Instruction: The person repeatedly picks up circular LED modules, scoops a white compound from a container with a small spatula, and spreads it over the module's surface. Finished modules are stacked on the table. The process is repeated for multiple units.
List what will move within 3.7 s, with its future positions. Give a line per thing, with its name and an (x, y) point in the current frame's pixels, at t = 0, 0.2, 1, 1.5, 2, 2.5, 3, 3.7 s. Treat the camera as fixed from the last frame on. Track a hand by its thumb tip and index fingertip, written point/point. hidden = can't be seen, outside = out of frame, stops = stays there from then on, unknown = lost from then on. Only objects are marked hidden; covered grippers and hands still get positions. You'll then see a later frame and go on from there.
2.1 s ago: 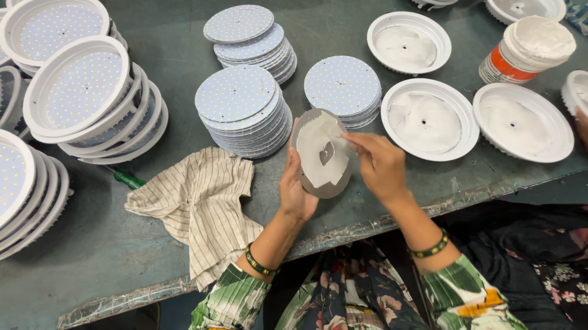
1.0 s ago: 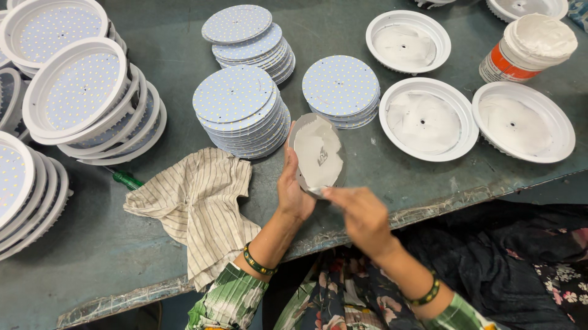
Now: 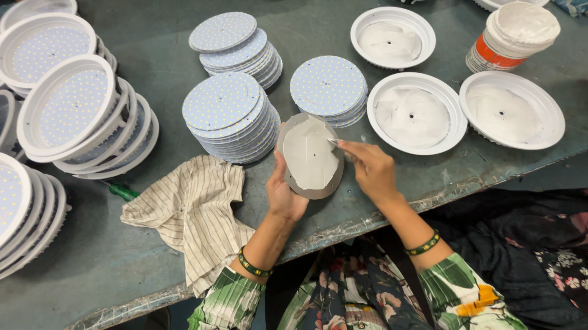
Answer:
small flat spatula: (334, 143) (335, 151) (335, 140) (329, 160) (292, 172) (312, 209) (363, 206) (356, 183)
round LED module disc: (311, 156) (307, 153) (308, 158) (307, 161) (301, 165) (315, 168) (326, 171) (331, 168)
left hand: (275, 151)/(289, 128) (270, 152)/(286, 129) (274, 154)/(284, 128) (274, 154)/(285, 127) (266, 152)/(284, 127) (274, 152)/(294, 129) (281, 151)/(310, 135) (285, 153)/(321, 146)
right hand: (353, 153)/(342, 140) (349, 164)/(339, 153) (352, 149)/(341, 138) (340, 169)/(332, 159) (310, 177)/(295, 168) (338, 217)/(320, 212) (383, 209)/(374, 201) (376, 198)/(367, 184)

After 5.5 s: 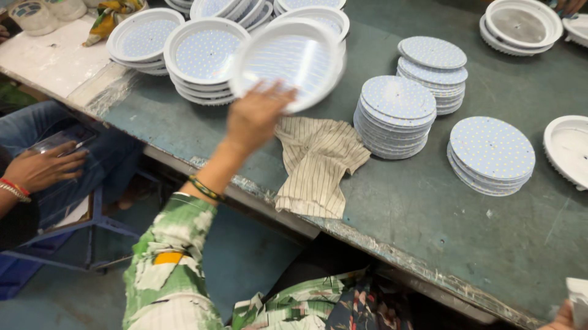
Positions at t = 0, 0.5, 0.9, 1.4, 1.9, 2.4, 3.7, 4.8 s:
small flat spatula: hidden (554, 293) (543, 295) outside outside outside outside (531, 195)
round LED module disc: (287, 67) (300, 24) (304, 31) stops
round LED module disc: (492, 147) (492, 147) (492, 147) (492, 147) (492, 147) (492, 147) (494, 159) (472, 212)
white round lamp housing: (287, 67) (300, 24) (305, 32) stops
left hand: (290, 110)/(298, 88) (306, 56)/(308, 41) (335, 71)/(331, 38) (442, 196)/(468, 175) (499, 217)/(532, 188) (525, 229)/(555, 200) (469, 181)/(495, 164) (465, 200)/(481, 171)

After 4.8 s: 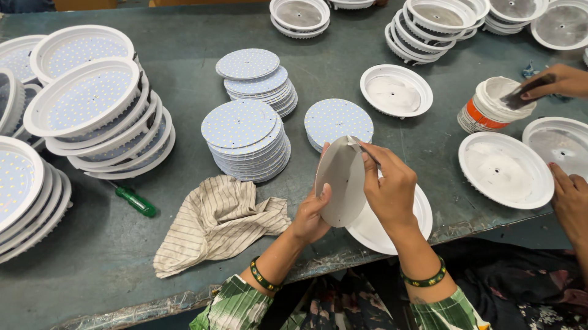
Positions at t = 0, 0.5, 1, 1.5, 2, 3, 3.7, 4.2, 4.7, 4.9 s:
small flat spatula: (364, 150) (345, 157) (322, 173) (320, 202) (354, 150) (359, 165) (345, 199) (350, 158) (343, 196) (340, 213)
round LED module disc: (342, 182) (334, 180) (334, 181) (334, 181) (339, 184) (341, 186) (326, 178) (337, 184) (332, 183) (332, 180)
left hand: (327, 182)/(327, 147) (324, 180)/(324, 145) (302, 169)/(321, 143) (299, 166)/(317, 142) (306, 166)/(326, 145) (306, 164)/(332, 150) (289, 166)/(307, 145) (299, 167)/(322, 147) (294, 168)/(316, 147) (295, 167)/(315, 148)
right hand: (364, 152)/(362, 141) (345, 161)/(343, 150) (338, 187)/(328, 172) (338, 215)/(325, 205) (367, 163)/(361, 152) (377, 177)/(364, 171) (361, 215)/(352, 200) (368, 171)/(359, 162) (363, 211)/(350, 200) (366, 215)/(351, 205)

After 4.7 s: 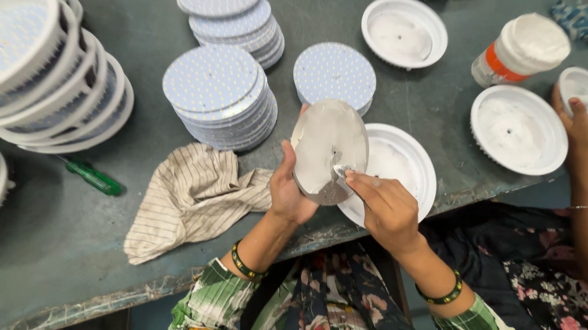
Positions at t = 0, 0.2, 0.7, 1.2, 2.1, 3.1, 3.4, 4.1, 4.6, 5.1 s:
small flat spatula: (344, 171) (340, 193) (320, 177) (342, 141) (350, 178) (319, 190) (342, 179) (339, 179) (316, 176) (329, 184)
round LED module disc: (330, 152) (329, 147) (322, 145) (328, 147) (324, 148) (314, 149) (320, 148) (316, 147) (310, 148) (308, 149)
left hand: (284, 139)/(311, 109) (285, 138)/(310, 109) (283, 136)/(305, 104) (284, 137)/(309, 106) (278, 136)/(299, 109) (272, 136)/(286, 109) (273, 135)/(291, 108) (270, 135)/(288, 106) (272, 137)/(282, 106) (269, 136)/(283, 106)
right hand: (367, 188)/(352, 177) (371, 195)/(354, 185) (345, 191)/(329, 179) (364, 155)/(354, 142) (366, 185)/(353, 173) (347, 201)/(330, 194) (368, 191)/(355, 181) (364, 187)/(350, 175) (340, 191)/(326, 180) (353, 189)/(338, 177)

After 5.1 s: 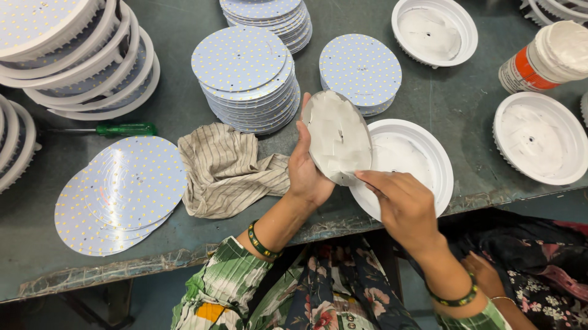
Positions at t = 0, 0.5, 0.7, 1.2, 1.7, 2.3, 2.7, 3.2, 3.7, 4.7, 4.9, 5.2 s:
small flat spatula: (351, 176) (353, 189) (352, 185) (416, 200) (493, 224) (482, 181) (435, 165) (439, 165) (435, 180) (430, 183) (428, 180) (420, 183)
round LED module disc: (337, 138) (340, 139) (343, 139) (383, 140) (424, 181) (378, 193) outside outside outside stops
white round lamp housing: (400, 171) (400, 171) (400, 171) (400, 171) (400, 171) (369, 176) outside outside outside stops
small bunch of LED module discs: (120, 195) (120, 195) (120, 195) (120, 195) (120, 195) (120, 195) (120, 195) (120, 195) (130, 195) (115, 205) (88, 181) (228, 35)
left hand: (295, 122)/(310, 93) (296, 123)/(311, 94) (300, 123)/(313, 95) (325, 115)/(342, 84) (415, 234)/(435, 198) (338, 211)/(346, 197) (6, 237)/outside outside (125, 182)/(66, 158) (84, 195)/(53, 170) (54, 180)/outside (186, 22)/outside
right hand: (375, 183)/(363, 169) (378, 204)/(363, 189) (378, 202)/(362, 189) (433, 215)/(430, 200) (503, 236)/(508, 224) (491, 188)/(490, 185) (445, 168)/(443, 164) (447, 170)/(446, 167) (447, 182)/(446, 177) (442, 185)/(442, 177) (441, 184)/(439, 175) (434, 186)/(432, 177)

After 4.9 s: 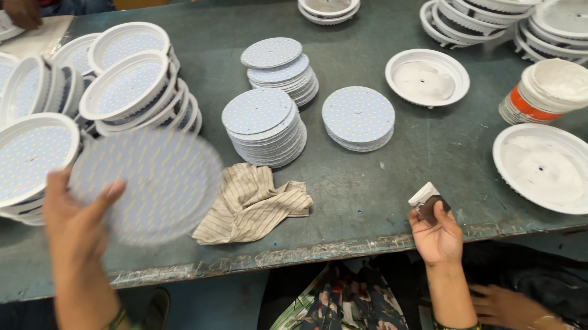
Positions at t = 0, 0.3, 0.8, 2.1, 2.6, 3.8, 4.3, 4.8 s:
small flat spatula: (429, 203) (422, 206) (422, 207) (421, 208) (422, 206) (423, 209) (496, 236) (502, 238)
white round lamp housing: (427, 78) (427, 78) (427, 78) (427, 78) (427, 78) (427, 78) (427, 78) (418, 87)
small bunch of LED module discs: (147, 186) (249, 89) (266, 106) (265, 105) (272, 106) stops
round LED module disc: hidden hidden hidden (264, 103) (262, 100) (254, 89) (405, 155) (412, 149)
left hand: (127, 185)/(96, 167) (222, 84)/(207, 71) (253, 102)/(230, 92) (283, 137)/(275, 99) (270, 122)/(274, 107) (262, 91)/(257, 90) (427, 117)/(416, 100) (432, 113)/(421, 109)
right hand: (441, 205)/(440, 198) (435, 208)/(433, 200) (433, 209)/(429, 201) (433, 209)/(428, 200) (435, 209)/(430, 200) (436, 210)/(432, 201) (513, 240)/(506, 232) (514, 241)/(509, 231)

